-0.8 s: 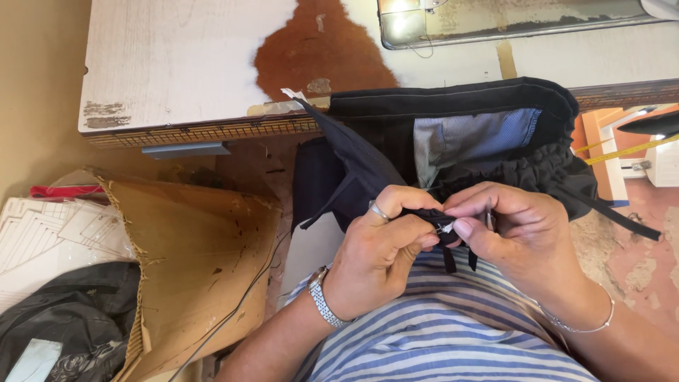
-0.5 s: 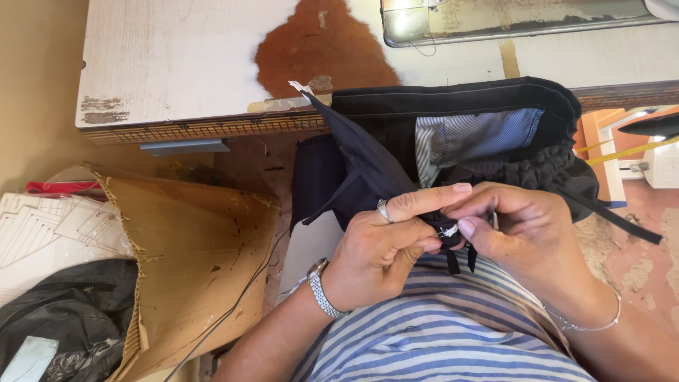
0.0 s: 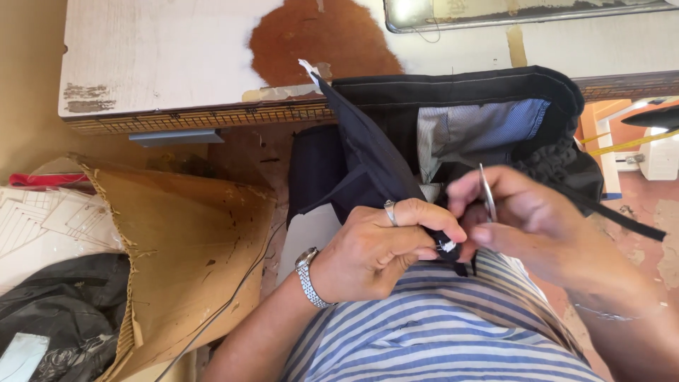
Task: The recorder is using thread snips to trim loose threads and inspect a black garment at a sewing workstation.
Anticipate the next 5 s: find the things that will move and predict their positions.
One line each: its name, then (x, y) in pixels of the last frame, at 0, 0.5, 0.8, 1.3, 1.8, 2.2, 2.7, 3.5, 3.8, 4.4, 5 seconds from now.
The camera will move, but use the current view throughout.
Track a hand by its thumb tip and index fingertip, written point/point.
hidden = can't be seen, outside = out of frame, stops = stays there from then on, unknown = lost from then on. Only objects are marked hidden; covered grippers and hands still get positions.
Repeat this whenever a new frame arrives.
black garment: (437, 151) (435, 153) (431, 155) (428, 153) (428, 153) (428, 153) (430, 153) (424, 152) (424, 152) (426, 154) (436, 152)
metal thread snips: (489, 198) (548, 225) (537, 226) (525, 224) (525, 215) (524, 213) (524, 214) (518, 229) (507, 215) (527, 244) (480, 251)
left hand: (431, 242)/(430, 261) (440, 238)/(426, 253) (438, 243)/(429, 256) (439, 243)/(430, 255) (440, 246)/(432, 254) (440, 245)/(437, 252) (440, 246)/(434, 252) (424, 231)/(423, 251) (420, 231)/(416, 253) (437, 243)/(425, 255) (412, 237)/(422, 249)
right hand: (473, 230)/(454, 197) (486, 234)/(493, 210) (495, 237)/(484, 211) (481, 217)/(481, 213) (484, 215)/(480, 206) (487, 211)/(477, 206) (482, 211)/(478, 209) (477, 216)/(472, 218) (458, 228)/(467, 201) (481, 240)/(494, 212) (448, 243)/(455, 194)

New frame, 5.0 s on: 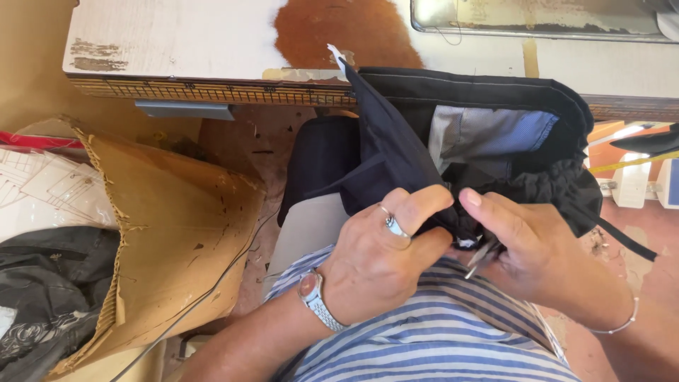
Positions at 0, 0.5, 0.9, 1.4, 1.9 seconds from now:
black garment: (451, 154) (455, 152) (459, 154) (480, 159) (465, 187)
metal thread snips: (485, 253) (486, 242) (481, 248) (509, 286) (462, 275)
left hand: (424, 232)/(432, 245) (422, 232)/(418, 250) (432, 250)/(431, 242) (442, 283)/(452, 249) (435, 286)/(442, 266)
right hand: (451, 244)/(467, 194) (446, 240)/(470, 205) (473, 217)/(466, 206) (468, 251)/(464, 234) (471, 255)/(447, 252)

